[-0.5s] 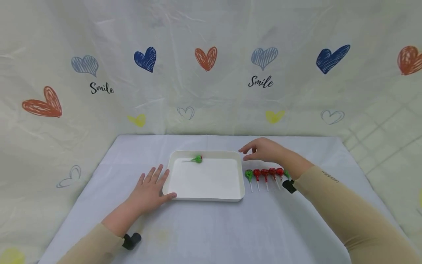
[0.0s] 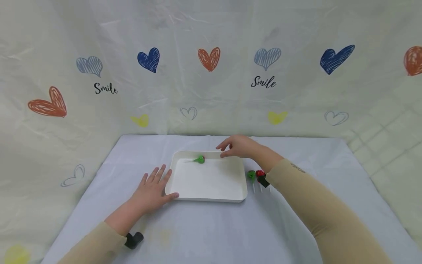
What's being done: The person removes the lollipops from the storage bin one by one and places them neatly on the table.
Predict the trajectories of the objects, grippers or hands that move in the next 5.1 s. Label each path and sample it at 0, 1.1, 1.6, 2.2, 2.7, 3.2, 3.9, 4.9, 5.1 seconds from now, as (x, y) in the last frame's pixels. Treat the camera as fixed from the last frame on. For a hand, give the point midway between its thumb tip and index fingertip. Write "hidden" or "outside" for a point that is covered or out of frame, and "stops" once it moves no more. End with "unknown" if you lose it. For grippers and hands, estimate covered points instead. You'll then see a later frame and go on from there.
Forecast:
green lollipop with white stick: (200, 159) (200, 160) (201, 159) (206, 171) (209, 171) (209, 170) (210, 169) (238, 160) (251, 162)
right hand: (224, 154) (207, 161) (206, 163) (212, 171) (214, 168) (213, 169) (214, 169) (243, 160) (255, 162)

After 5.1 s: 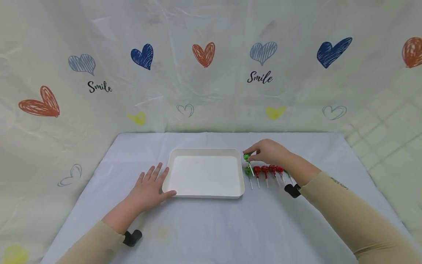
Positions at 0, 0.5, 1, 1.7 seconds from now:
green lollipop with white stick: (247, 158) (286, 165) (307, 168) hidden
right hand: (252, 158) (291, 164) (311, 167) unknown

